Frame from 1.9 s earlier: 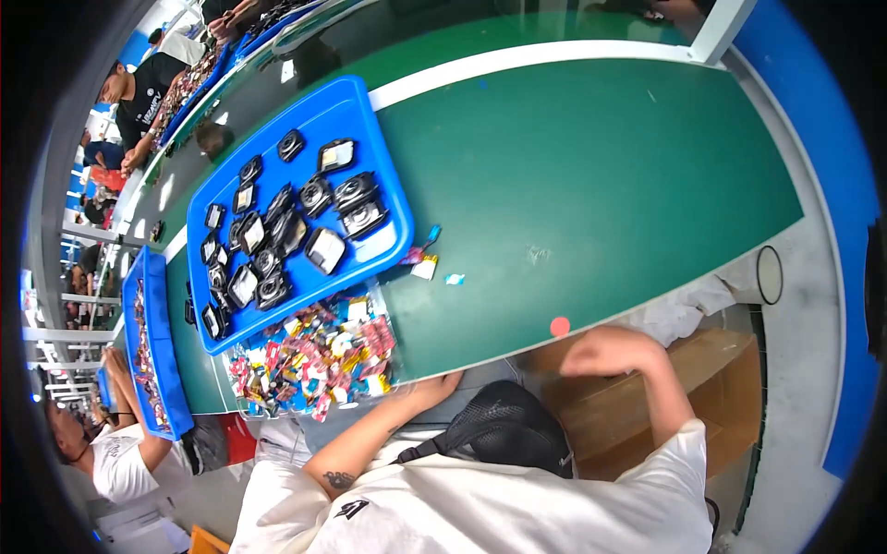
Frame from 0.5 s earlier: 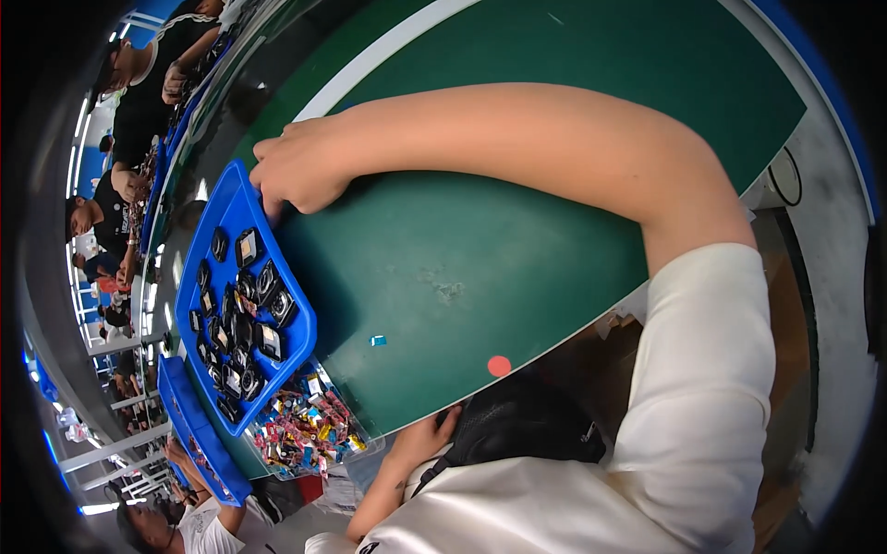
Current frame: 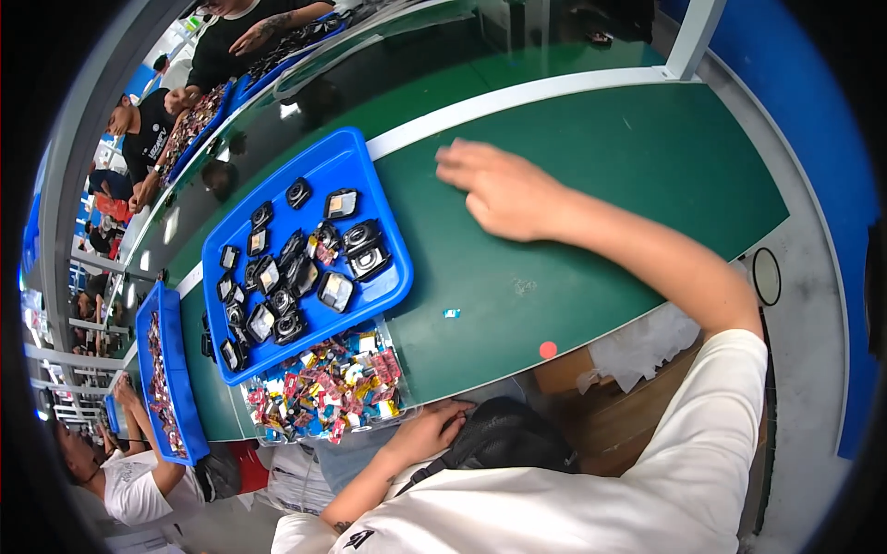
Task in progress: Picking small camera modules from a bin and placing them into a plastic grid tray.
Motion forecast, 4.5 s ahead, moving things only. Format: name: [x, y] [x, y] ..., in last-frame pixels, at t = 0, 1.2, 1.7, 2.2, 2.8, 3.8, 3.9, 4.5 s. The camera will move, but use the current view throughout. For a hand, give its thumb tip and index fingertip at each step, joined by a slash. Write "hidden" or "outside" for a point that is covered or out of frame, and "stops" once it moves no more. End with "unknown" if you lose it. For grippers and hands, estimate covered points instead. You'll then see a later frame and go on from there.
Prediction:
small blue film scraps: [452, 313] [457, 315] [495, 386] [484, 384] [476, 395] [586, 418] [581, 420] [333, 459]
left hand: [460, 421]/[469, 406] [482, 335]/[523, 337] [493, 353]/[532, 346] [477, 347]/[516, 345] [474, 350]/[513, 345] [577, 460]/[596, 383] [564, 442]/[583, 394] [338, 447]/[342, 442]
right hand: [471, 191]/[445, 169] [433, 238]/[449, 266] [529, 362]/[506, 351] [499, 322]/[466, 308] [489, 394]/[477, 374] [617, 377]/[602, 383] [621, 378]/[610, 398] [233, 296]/[278, 354]

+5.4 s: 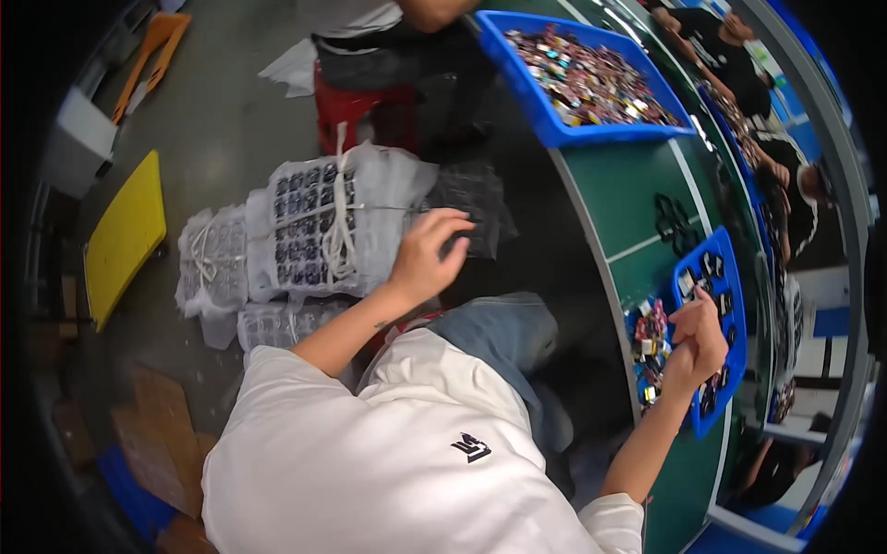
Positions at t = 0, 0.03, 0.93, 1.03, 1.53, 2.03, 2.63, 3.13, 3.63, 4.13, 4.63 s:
bundle of stacked trays with white liners: [344, 222] [344, 222] [344, 222] [344, 222] [338, 223] [343, 221] [327, 207] [325, 208] [349, 198] [441, 221] [441, 221]
plastic grid tray of black camera modules: [316, 222] [316, 222] [316, 222] [316, 222] [305, 228] [306, 226] [306, 212] [301, 217] [316, 218] [365, 221] [365, 221]
white tying strap: [340, 215] [340, 215] [340, 215] [340, 215] [328, 215] [314, 211] [318, 208] [331, 222] [331, 218] hidden hidden
left hand: [463, 243]/[468, 229] [434, 240]/[436, 227] [331, 206]/[323, 206] [330, 204]/[323, 204] [327, 170]/[316, 164] [304, 170]/[298, 164] [315, 171]/[283, 172] [330, 176]/[316, 171] [312, 178]/[306, 173] [398, 315]/[403, 304] [357, 355]/[349, 343]
right hand: [677, 333]/[683, 336] [662, 330]/[667, 333] [486, 316]/[477, 315] [487, 316]/[477, 315] [482, 312]/[473, 312] [490, 309]/[479, 307] [345, 235]/[355, 201] [348, 266]/[361, 242] [351, 269]/[362, 234] [495, 304]/[500, 299] [507, 397]/[506, 394]

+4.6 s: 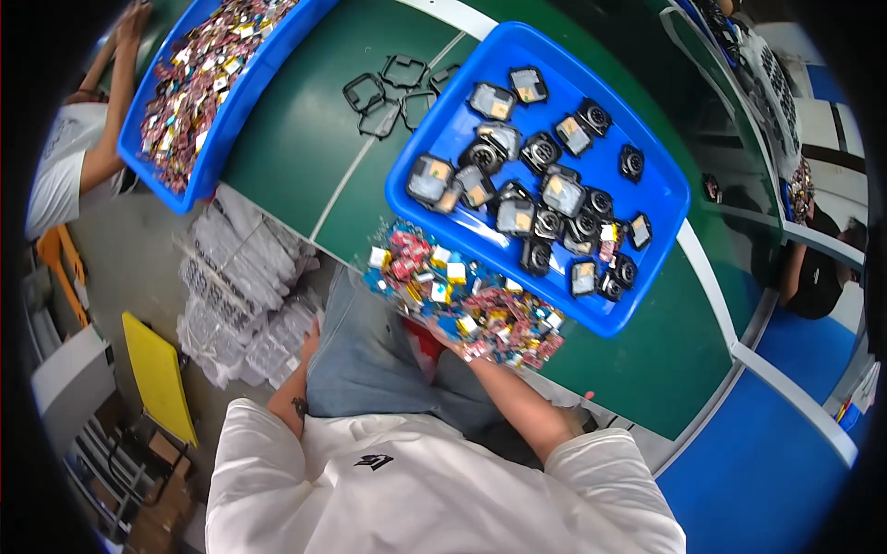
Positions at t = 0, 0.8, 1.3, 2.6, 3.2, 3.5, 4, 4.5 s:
bundle of stacked trays with white liners: [243, 263] [188, 283] [209, 267] [210, 275] [195, 272] [203, 269] [204, 258] [210, 261]
plastic grid tray of black camera modules: [215, 291] [184, 299] [207, 282] [210, 287] [198, 281] [205, 278] [203, 257] [207, 261]
clear plastic tray lid: hidden [206, 290] [229, 273] [230, 282] [219, 275] [223, 273] [218, 250] [216, 256]
white tying strap: hidden [219, 267] [223, 262] [229, 264] [227, 254] [227, 260] [240, 221] [239, 207]
left hand: [314, 331]/[306, 325] [243, 343]/[243, 340] [218, 296]/[227, 299] [214, 296]/[225, 304] [204, 295]/[218, 299] [207, 290]/[214, 298] [206, 279]/[207, 283] [223, 297]/[235, 292]
right hand: [414, 322]/[418, 314] [227, 307]/[229, 288] [206, 292]/[210, 275] [203, 289]/[214, 277] [202, 283]/[203, 287] [200, 289]/[203, 265] [204, 248]/[217, 242] [205, 224]/[205, 242]

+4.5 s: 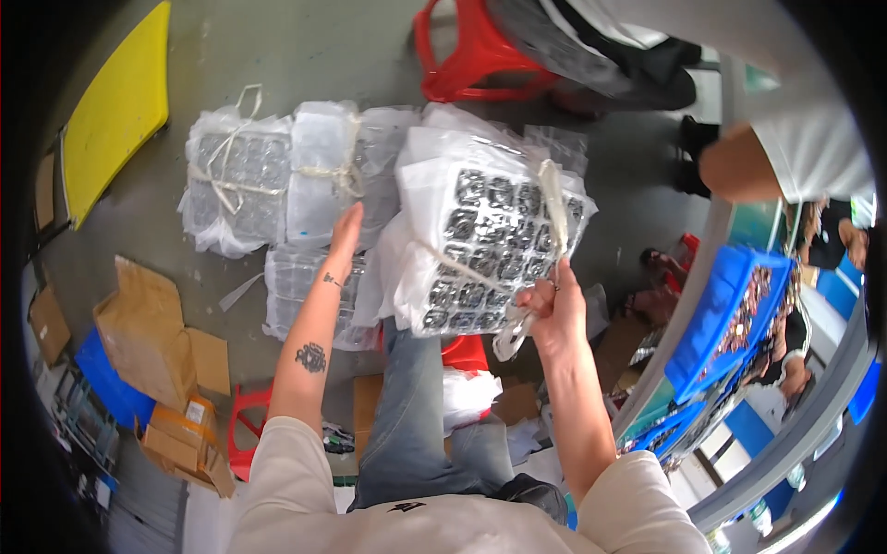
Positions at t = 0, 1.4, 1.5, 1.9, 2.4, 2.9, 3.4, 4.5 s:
bundle of stacked trays with white liners: [478, 235] [516, 498] [510, 514] [508, 548] [560, 538] [594, 499] [595, 510] [595, 510]
plastic grid tray of black camera modules: [499, 252] [520, 519] [514, 533] outside outside [599, 516] [599, 527] [599, 527]
clear plastic tray lid: [499, 252] [519, 519] [513, 533] outside outside [600, 515] [599, 527] [599, 527]
white tying strap: [557, 249] [532, 536] [527, 550] outside outside [614, 535] [603, 532] [603, 532]
left hand: [362, 207]/[364, 205] [524, 460]/[505, 466] [521, 476]/[503, 482] [522, 508]/[508, 517] [570, 496]/[558, 502] [605, 458]/[597, 460] [586, 497]/[592, 481] [596, 530]/[612, 533]
right hand: [565, 258]/[551, 273] [528, 538]/[527, 540] [524, 551]/[523, 553] outside outside [613, 533]/[614, 531] [538, 539]/[528, 530] [426, 446]/[405, 445]

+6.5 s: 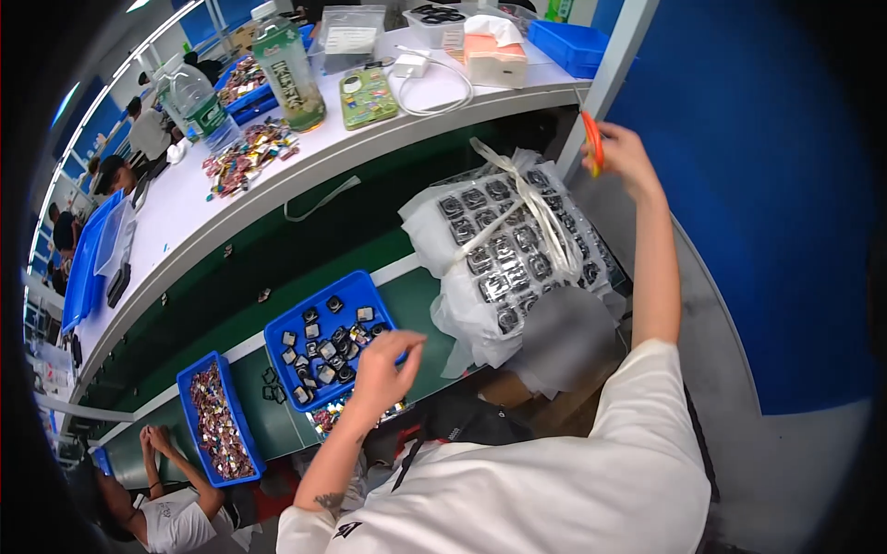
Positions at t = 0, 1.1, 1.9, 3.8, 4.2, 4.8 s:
clear plastic tray lid: [516, 244] [516, 244] [516, 244] [528, 247] [677, 337] [595, 444]
white tying strap: [534, 202] [518, 198] [534, 205] hidden [613, 360] [569, 362]
orange and yellow scissors: [592, 144] [540, 250] [545, 52] hidden hidden hidden
left hand: [419, 349]/[421, 339] [489, 221]/[482, 227] [419, 355]/[415, 355] [487, 345]/[487, 309] [478, 344]/[488, 310] [471, 339]/[470, 304]
right hand: [589, 144]/[591, 129] [532, 248]/[515, 238] [537, 51]/[553, 43] [567, 311]/[570, 286] [680, 396]/[677, 391] [587, 460]/[586, 464]

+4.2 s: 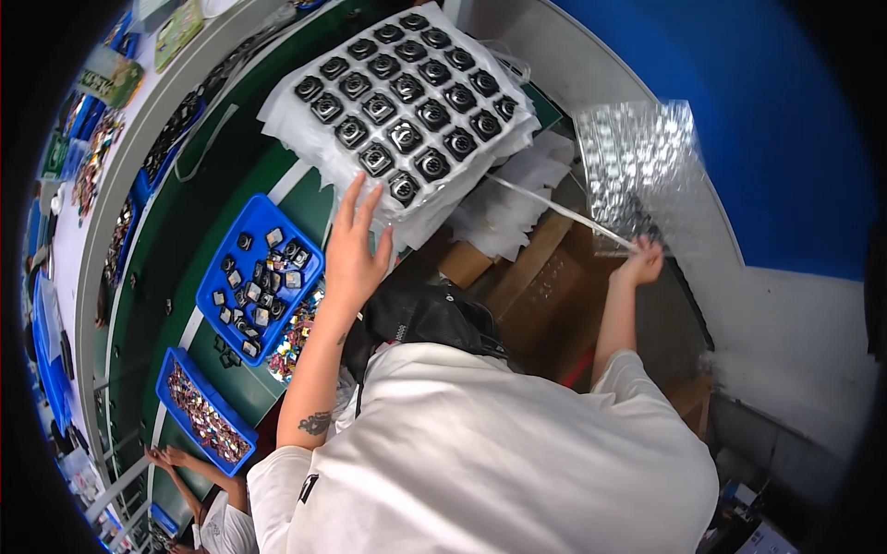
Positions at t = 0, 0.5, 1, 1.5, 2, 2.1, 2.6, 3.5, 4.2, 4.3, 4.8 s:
plastic grid tray of black camera modules: [405, 105] [405, 105] [394, 109] [387, 108] [372, 130] [366, 133] [287, 184] [266, 319] [270, 323] [269, 325] [244, 312]
clear plastic tray lid: [639, 177] [572, 304] hidden hidden hidden hidden hidden hidden hidden hidden hidden
white tying strap: [561, 211] [504, 223] hidden hidden hidden hidden hidden hidden hidden hidden hidden
left hand: [386, 229]/[383, 186] [375, 227]/[360, 187] [373, 186]/[346, 175] [363, 168]/[356, 164] [328, 168]/[327, 153] [324, 173]/[312, 152] [264, 241]/[238, 218] [230, 369]/[238, 359] [227, 371]/[235, 360] [228, 373]/[237, 361] [208, 362]/[215, 353]
right hand: [655, 245]/[650, 239] [569, 322]/[569, 326] [502, 91]/[517, 87] [498, 70]/[493, 75] [472, 74]/[447, 73] [467, 73]/[450, 60] [386, 106]/[377, 60] [305, 257]/[303, 263] [300, 260]/[297, 271] [299, 262]/[296, 272] [275, 244]/[269, 265]

